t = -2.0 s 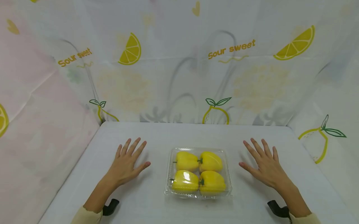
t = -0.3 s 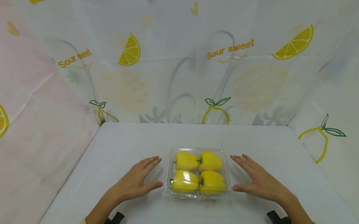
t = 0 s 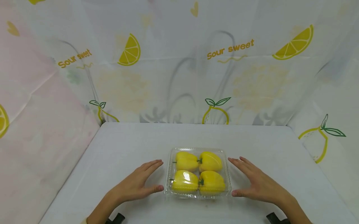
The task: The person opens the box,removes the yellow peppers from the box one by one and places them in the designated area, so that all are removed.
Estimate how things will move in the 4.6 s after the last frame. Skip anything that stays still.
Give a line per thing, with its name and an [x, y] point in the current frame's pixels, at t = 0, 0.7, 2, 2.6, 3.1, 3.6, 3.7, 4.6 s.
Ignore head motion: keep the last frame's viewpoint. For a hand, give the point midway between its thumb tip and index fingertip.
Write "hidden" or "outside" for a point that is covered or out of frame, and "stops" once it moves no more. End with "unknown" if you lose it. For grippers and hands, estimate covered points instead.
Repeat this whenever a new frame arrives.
left hand: [160, 175] [162, 182] [164, 179] [163, 182] stops
right hand: [228, 176] [227, 179] [225, 180] [224, 180] [225, 180] [226, 179] [226, 179] [228, 194]

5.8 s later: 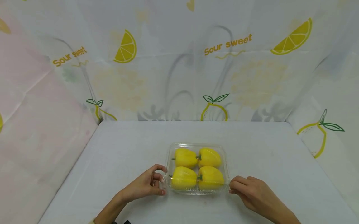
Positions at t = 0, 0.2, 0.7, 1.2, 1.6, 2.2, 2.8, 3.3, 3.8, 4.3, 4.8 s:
clear plastic clamshell box: [197, 169] [197, 169] [199, 169] [198, 167] [199, 163] stops
right hand: [228, 193] [228, 193] [237, 180] [236, 151] [231, 133] [221, 135] [218, 140] [217, 142] [217, 146] [221, 149] [218, 154]

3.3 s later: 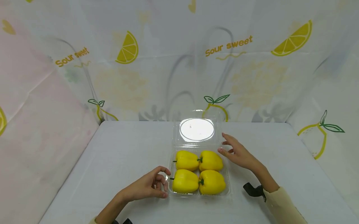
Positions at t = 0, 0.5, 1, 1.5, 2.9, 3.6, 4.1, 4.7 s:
right hand: [218, 143] [217, 146] [221, 149] [218, 155] [209, 180] [207, 183] [208, 183] [212, 181]

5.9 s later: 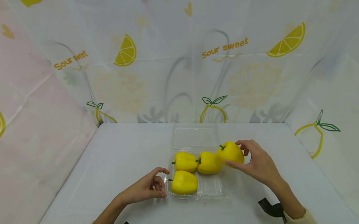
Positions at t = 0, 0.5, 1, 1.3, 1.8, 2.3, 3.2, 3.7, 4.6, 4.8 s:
yellow bell pepper: [230, 154] [236, 153] [238, 155] [237, 156] stops
right hand: [229, 155] [235, 152] [238, 152] [237, 154] [235, 153] [235, 153] [219, 162] [208, 170] [193, 179] [190, 180]

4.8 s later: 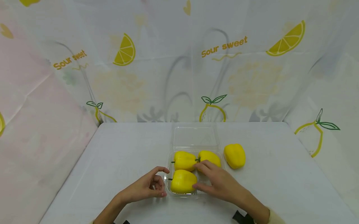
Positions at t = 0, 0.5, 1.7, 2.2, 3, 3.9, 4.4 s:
right hand: [189, 179] [185, 182] [182, 183] [183, 182] [181, 183] [184, 179] [190, 176]

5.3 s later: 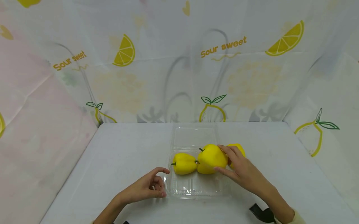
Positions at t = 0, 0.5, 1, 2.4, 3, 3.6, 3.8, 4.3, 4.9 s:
yellow bell pepper: [213, 158] [226, 152] [240, 145] [255, 151] [254, 153] stops
right hand: [214, 159] [228, 153] [243, 146] [257, 151] [255, 154] [258, 154] [258, 152] [248, 148] [230, 153]

